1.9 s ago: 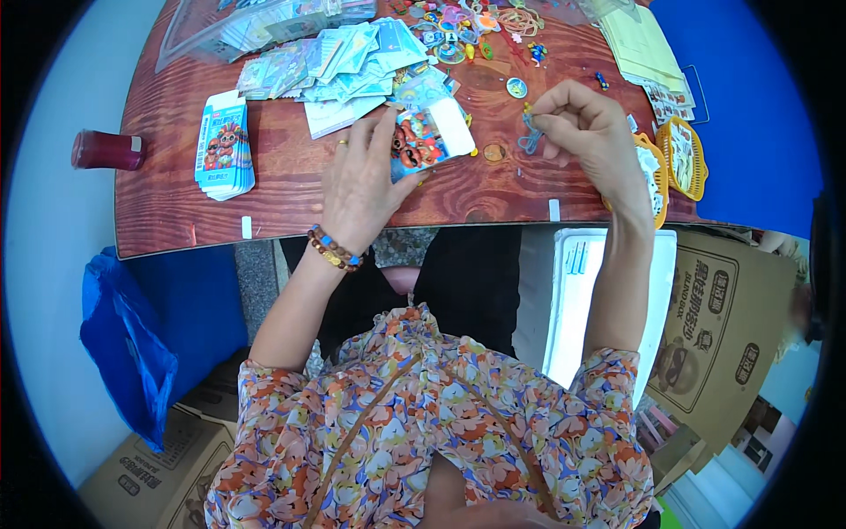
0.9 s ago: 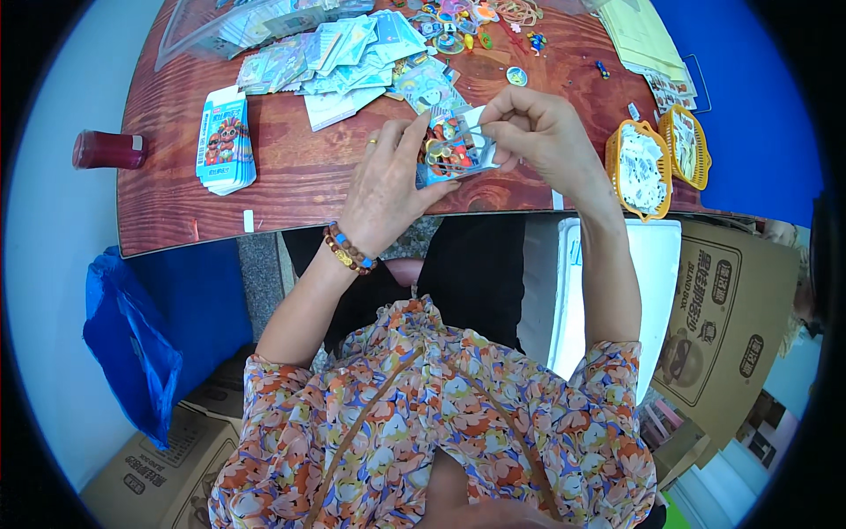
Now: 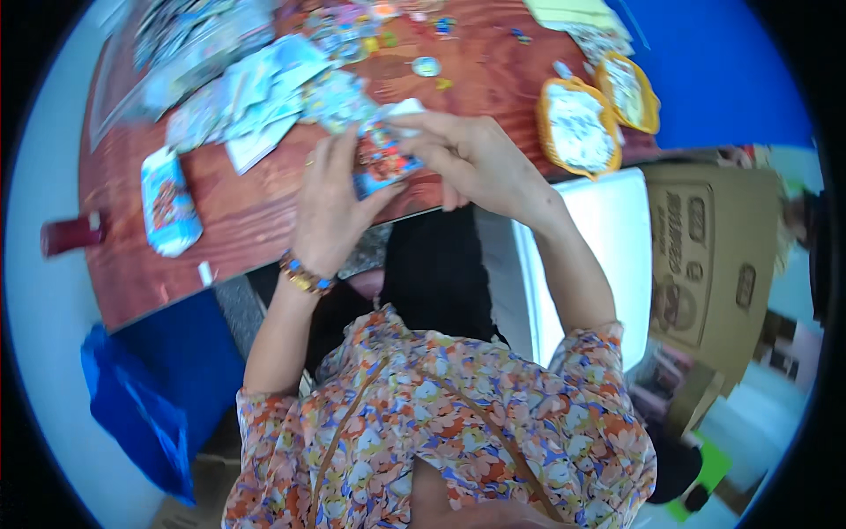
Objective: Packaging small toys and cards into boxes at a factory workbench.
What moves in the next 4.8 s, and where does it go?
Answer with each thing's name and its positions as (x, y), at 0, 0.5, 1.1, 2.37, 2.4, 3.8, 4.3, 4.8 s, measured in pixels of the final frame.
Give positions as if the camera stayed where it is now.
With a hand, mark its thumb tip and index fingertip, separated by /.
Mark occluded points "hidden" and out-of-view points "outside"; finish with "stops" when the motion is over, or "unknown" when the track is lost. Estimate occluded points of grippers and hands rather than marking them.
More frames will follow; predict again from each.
blue cartoon-printed box: (386, 152) (426, 160) (457, 167) (456, 146) (451, 143) (443, 151) (424, 150) (442, 150)
left hand: (393, 186)/(357, 127) (425, 197)/(395, 127) (447, 205)/(431, 132) (456, 175)/(430, 115) (455, 175)/(427, 114) (442, 188)/(414, 123) (431, 186)/(394, 124) (440, 187)/(409, 125)
right hand: (427, 144)/(407, 121) (584, 130)/(588, 126) (595, 115)/(592, 112) (600, 122)/(595, 117) (609, 116)/(605, 111) (478, 130)/(486, 132) (632, 73)/(630, 72) (629, 85)/(622, 83)

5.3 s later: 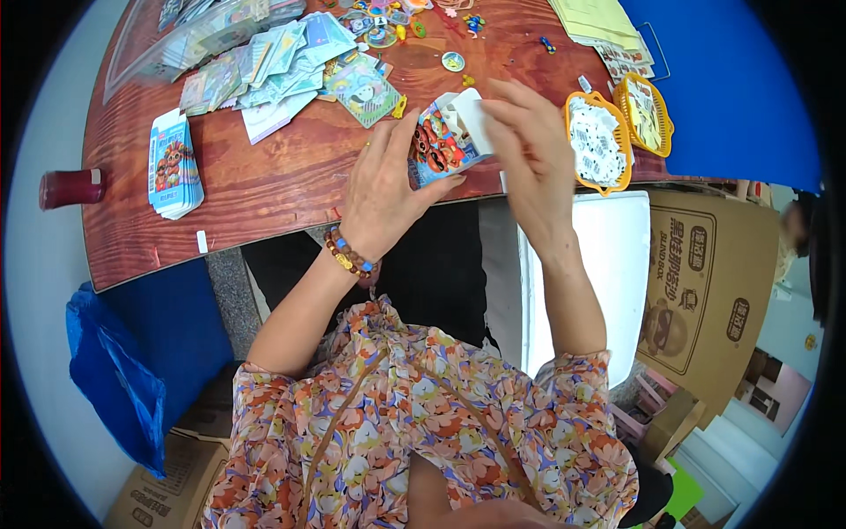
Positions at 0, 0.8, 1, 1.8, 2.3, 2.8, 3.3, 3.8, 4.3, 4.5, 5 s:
blue cartoon-printed box: (446, 139) (452, 169) (449, 176) (445, 199) (439, 203) (438, 215) (467, 219) (581, 238) (561, 228) stops
left hand: (453, 179)/(422, 111) (427, 175)/(424, 126) (429, 180)/(433, 135) (427, 200)/(433, 158) (433, 205)/(425, 152) (425, 210)/(433, 169) (444, 220)/(457, 186) (442, 239)/(450, 191) (396, 204)/(396, 164) (259, 152)/(230, 123) (193, 161)/(137, 150)
right hand: (486, 135)/(481, 118) (475, 167)/(478, 133) (474, 170)/(480, 144) (470, 175)/(454, 159) (470, 185)/(454, 165) (465, 206)/(452, 176) (478, 229)/(475, 193) (581, 236)/(584, 230) (562, 220)/(562, 212) (560, 214)/(563, 209) (587, 233)/(592, 224)

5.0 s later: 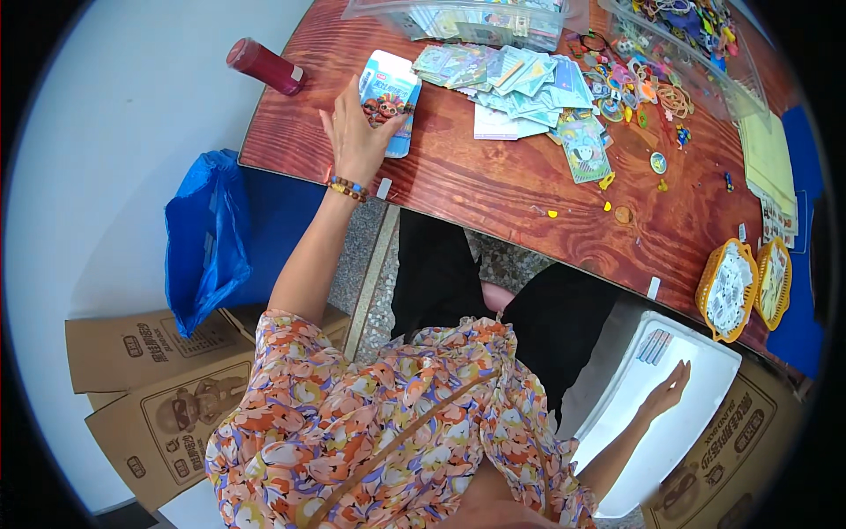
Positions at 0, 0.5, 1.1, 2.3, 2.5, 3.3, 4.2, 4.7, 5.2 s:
blue cartoon-printed box: (387, 95) (456, 141) (457, 153) (450, 161) (469, 166) (585, 231) (570, 177) (542, 188) (559, 212)
left hand: (405, 119)/(357, 79) (460, 165)/(433, 105) (460, 178)/(442, 123) (452, 196)/(432, 135) (468, 198)/(443, 140) (571, 269)/(579, 193) (564, 188)/(557, 151) (528, 189)/(520, 139) (546, 213)/(559, 160)
right hand: (678, 367)/(686, 362) (495, 285)/(496, 280) (472, 284)/(478, 275) (504, 348)/(512, 327) (507, 289)/(509, 265) (613, 218)/(602, 206) (607, 190)/(625, 158) (570, 184)/(574, 148) (597, 202)/(594, 186)

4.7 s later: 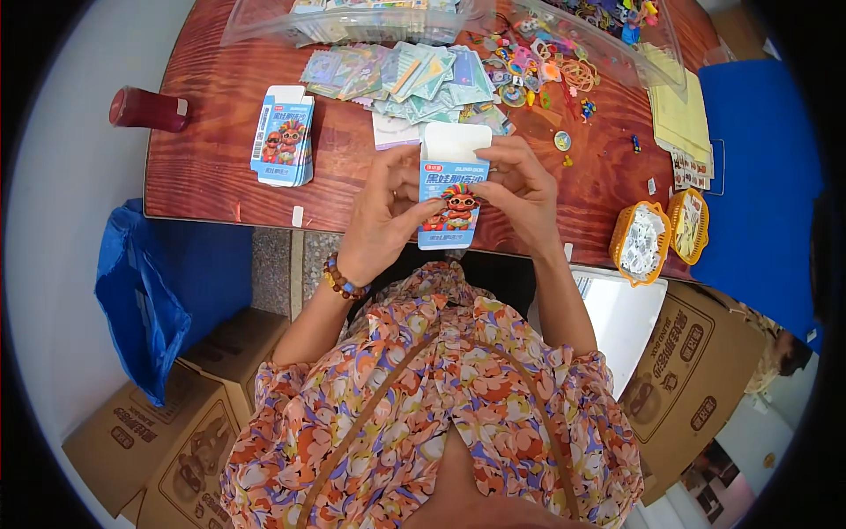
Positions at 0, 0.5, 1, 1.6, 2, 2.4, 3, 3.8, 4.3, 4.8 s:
blue cartoon-printed box: (451, 196) (470, 213) (491, 230) (489, 241) (486, 248) (487, 247) (480, 237) (418, 179) (435, 174) (469, 167)
green holographic character card: (487, 144) (487, 144) (487, 144) (487, 144) (487, 144) (487, 144) (487, 144) (477, 130) (520, 115) (513, 151)
left hand: (438, 201)/(424, 152) (458, 217)/(464, 165) (480, 230)/(486, 185) (481, 242)/(479, 188) (480, 246)/(491, 190) (480, 243)/(478, 173) (470, 224)/(473, 175) (442, 215)/(394, 153) (451, 209)/(415, 148) (482, 200)/(457, 140)
right hand: (478, 188)/(480, 154) (505, 197)/(501, 184) (532, 187)/(519, 174) (522, 214)/(510, 198) (516, 231)/(509, 206) (506, 224)/(493, 201) (503, 211)/(494, 190) (483, 137)/(508, 121) (527, 131)/(529, 132) (548, 162)/(550, 158)

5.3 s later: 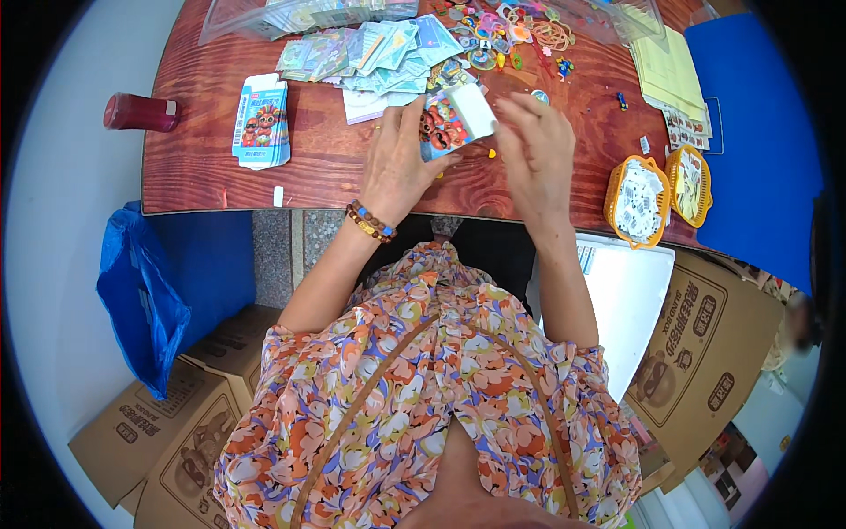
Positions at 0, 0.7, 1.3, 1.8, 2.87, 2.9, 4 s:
blue cartoon-printed box: (453, 122) (450, 129) (444, 132) (444, 132) (482, 128) (486, 128) (538, 182)
small round badge: (539, 97) (513, 99) hidden hidden hidden hidden hidden
pink elastic band: hidden (547, 32) (548, 33) (551, 37) (515, 151) (520, 153) (518, 120)
left hand: (448, 160)/(420, 97) (443, 164)/(422, 102) (442, 169)/(418, 104) (443, 168)/(418, 104) (482, 163)/(459, 99) (482, 162)/(458, 99) (528, 214)/(530, 148)
right hand: (500, 127)/(500, 110) (527, 103)/(522, 98) (548, 45)/(549, 42) (560, 36)/(558, 29) (520, 123)/(511, 111) (527, 122)/(517, 110) (649, 186)/(648, 182)

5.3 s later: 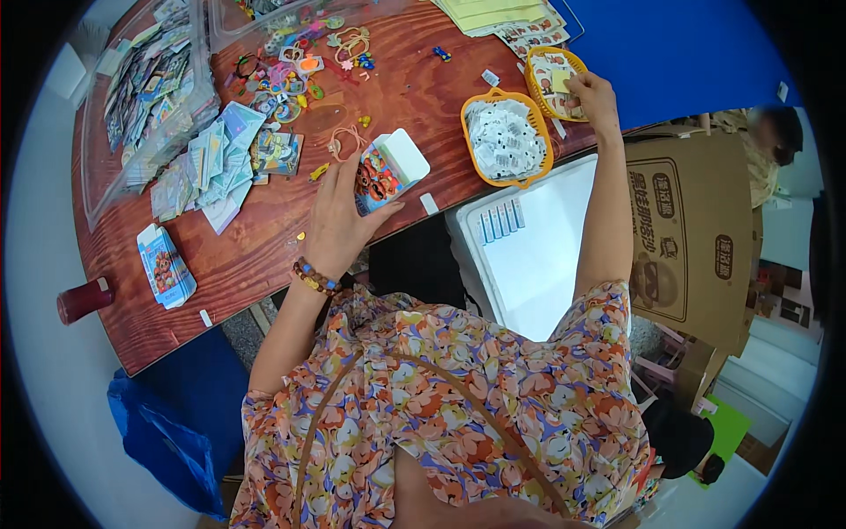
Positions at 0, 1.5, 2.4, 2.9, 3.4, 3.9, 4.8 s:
blue cartoon-printed box: (387, 171) (344, 198) (351, 223) (350, 229) (360, 235) (383, 237) (510, 210)
left hand: (397, 205)/(358, 151) (328, 211)/(309, 170) (340, 233)/(322, 191) (345, 236)/(320, 185) (353, 238)/(340, 193) (372, 240)/(363, 205) (317, 269)/(308, 230)
right hand: (566, 84)/(570, 90) (372, 176)/(358, 163) (368, 185)/(349, 175) (374, 201)/(353, 189) (378, 217)/(359, 199) (400, 220)/(389, 204) (514, 198)/(515, 198)

